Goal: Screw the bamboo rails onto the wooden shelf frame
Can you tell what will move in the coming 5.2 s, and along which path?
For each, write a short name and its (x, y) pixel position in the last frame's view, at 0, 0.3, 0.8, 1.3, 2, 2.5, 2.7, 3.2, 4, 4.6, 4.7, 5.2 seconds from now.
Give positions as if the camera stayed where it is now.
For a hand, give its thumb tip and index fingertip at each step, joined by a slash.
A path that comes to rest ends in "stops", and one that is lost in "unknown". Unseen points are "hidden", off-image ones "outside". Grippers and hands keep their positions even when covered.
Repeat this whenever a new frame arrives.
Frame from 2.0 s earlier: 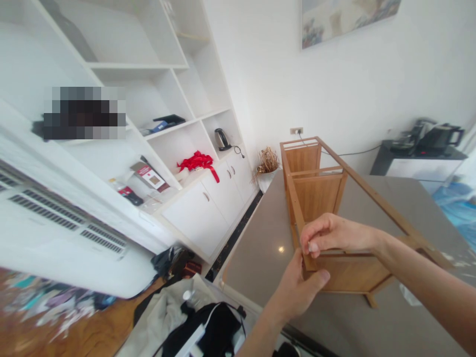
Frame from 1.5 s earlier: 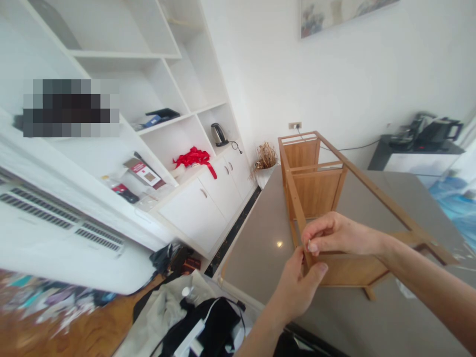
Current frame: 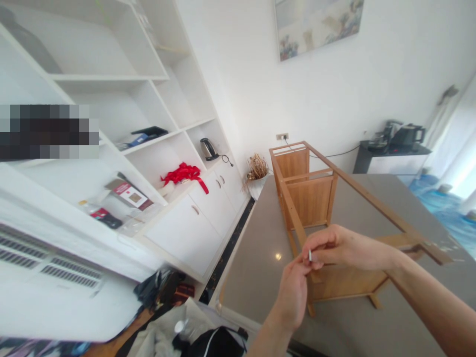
wooden shelf frame: (318, 210) (320, 210) (332, 213) (341, 218) (356, 225) (345, 219) (342, 218) (339, 218) (338, 211) stops
small metal hex key: (310, 256) (332, 223) (425, 219) (419, 243) (435, 238) (428, 239) (421, 237) (418, 239) (429, 238) (438, 237) (434, 237) (425, 237)
left hand: (313, 262)/(316, 270) (309, 258)/(321, 259) (303, 255)/(324, 261) (318, 268)/(312, 262) (472, 305)/(423, 250) (425, 282)/(407, 242) (420, 281)/(407, 243) (412, 279)/(402, 241) (421, 241)/(424, 251) (417, 241)/(423, 252) (419, 242)/(424, 252) (422, 242)/(429, 256)
right hand: (311, 263)/(309, 267) (323, 230)/(316, 235) (429, 206)/(411, 208) (412, 228)/(403, 233) (451, 254)/(442, 265) (444, 252)/(428, 260) (437, 251)/(422, 259) (432, 250)/(429, 263) (432, 252)/(444, 266) (446, 237)/(424, 245) (437, 234)/(420, 243) (412, 231)/(423, 242)

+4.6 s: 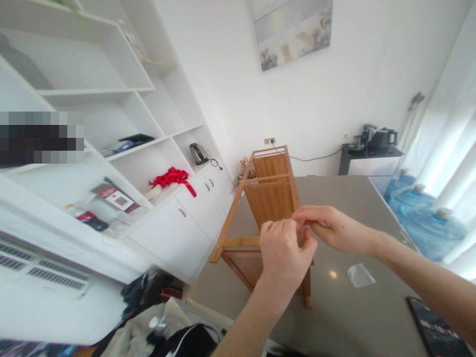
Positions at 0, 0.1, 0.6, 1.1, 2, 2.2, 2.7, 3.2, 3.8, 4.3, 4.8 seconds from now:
small metal hex key: (306, 228) (304, 228) (304, 229) (304, 230) (304, 229) (305, 229) (301, 233) hidden hidden hidden (301, 238)
left hand: (301, 232)/(300, 241) (301, 233)/(301, 241) (304, 233)/(304, 244) (304, 234)/(303, 247) (305, 234)/(308, 246) (304, 233)/(307, 245) (300, 239)/(304, 242) (319, 268)/(299, 246) (319, 267)/(298, 240) (318, 269)/(297, 239) (318, 273)/(297, 243)
right hand: (311, 228)/(295, 234) (307, 225)/(295, 233) (295, 224)/(302, 233) (296, 225)/(304, 231) (299, 224)/(307, 231) (299, 222)/(305, 230) (307, 239)/(304, 244) (304, 238)/(308, 237) (301, 240)/(308, 241) (299, 240)/(314, 245) (297, 235)/(303, 241)

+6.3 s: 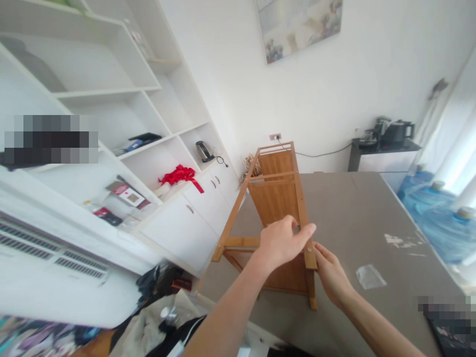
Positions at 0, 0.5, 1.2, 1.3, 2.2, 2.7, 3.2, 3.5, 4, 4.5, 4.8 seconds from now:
wooden shelf frame: (273, 210) (265, 199) (262, 216) (264, 217) (254, 219) stops
small metal hex key: hidden (355, 244) (338, 238) (324, 225) (243, 208) (232, 210) (231, 213) (229, 213) (232, 208) (238, 207) (237, 209)
left hand: (310, 227)/(298, 231) (261, 223)/(260, 222) (262, 216)/(253, 220) (264, 219)/(254, 225) (241, 231)/(232, 231) (234, 229)/(226, 230) (231, 229)/(226, 229) (220, 212)/(229, 215) (228, 208)/(233, 213) (230, 208)/(236, 214) (233, 210)/(237, 215)
right hand: (308, 244)/(301, 249) (355, 239)/(349, 241) (339, 232)/(336, 230) (327, 224)/(325, 220) (240, 216)/(245, 223) (229, 215)/(235, 222) (232, 217)/(239, 222) (231, 218)/(238, 224) (234, 216)/(240, 223) (239, 210)/(244, 215) (239, 211)/(242, 214)

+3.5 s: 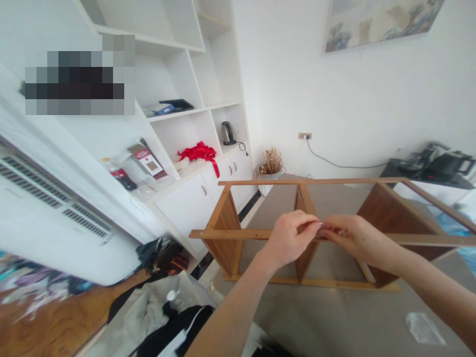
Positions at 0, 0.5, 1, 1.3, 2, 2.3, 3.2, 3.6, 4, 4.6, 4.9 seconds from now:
small metal hex key: (321, 226) (323, 220) (334, 222) (336, 224) (337, 236) (328, 227) (331, 225) (328, 224) (327, 224) hidden hidden
left hand: (318, 224)/(325, 230) (320, 219)/(325, 226) (332, 222)/(334, 230) (336, 226)/(335, 232) (338, 234)/(340, 235) (327, 228)/(341, 232) (329, 226)/(332, 225) (327, 224)/(334, 225) (328, 219)/(314, 230) (333, 221)/(330, 230) (341, 225)/(335, 236)
right hand: (321, 233)/(327, 242) (327, 231)/(333, 242) (337, 226)/(335, 231) (342, 228)/(338, 232) (340, 238)/(341, 246) (339, 231)/(332, 236) (329, 231)/(323, 235) (328, 232)/(322, 238) (327, 233)/(330, 241) (329, 233)/(332, 242) (333, 236)/(328, 240)

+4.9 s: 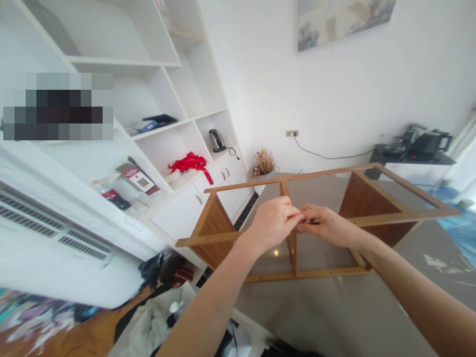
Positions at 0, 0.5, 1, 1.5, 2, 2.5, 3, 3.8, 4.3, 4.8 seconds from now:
left hand: (302, 217)/(300, 227) (302, 216)/(301, 223) (308, 222)/(302, 230) (293, 218)/(298, 224) (302, 218)/(294, 221) (302, 217)/(305, 223) (297, 217)/(296, 215) (305, 221)/(307, 223) (296, 220)/(287, 218) (291, 218)/(295, 227)

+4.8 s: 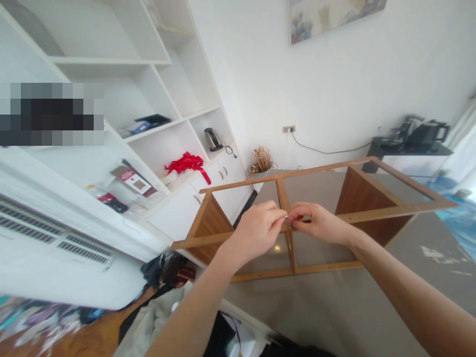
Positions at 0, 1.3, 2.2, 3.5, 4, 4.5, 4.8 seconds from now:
left hand: (283, 218)/(288, 227) (293, 221)/(291, 224) (287, 219)/(291, 226) (296, 219)/(303, 223) (294, 222)/(296, 213) (287, 214)/(293, 219) (290, 214)/(291, 215)

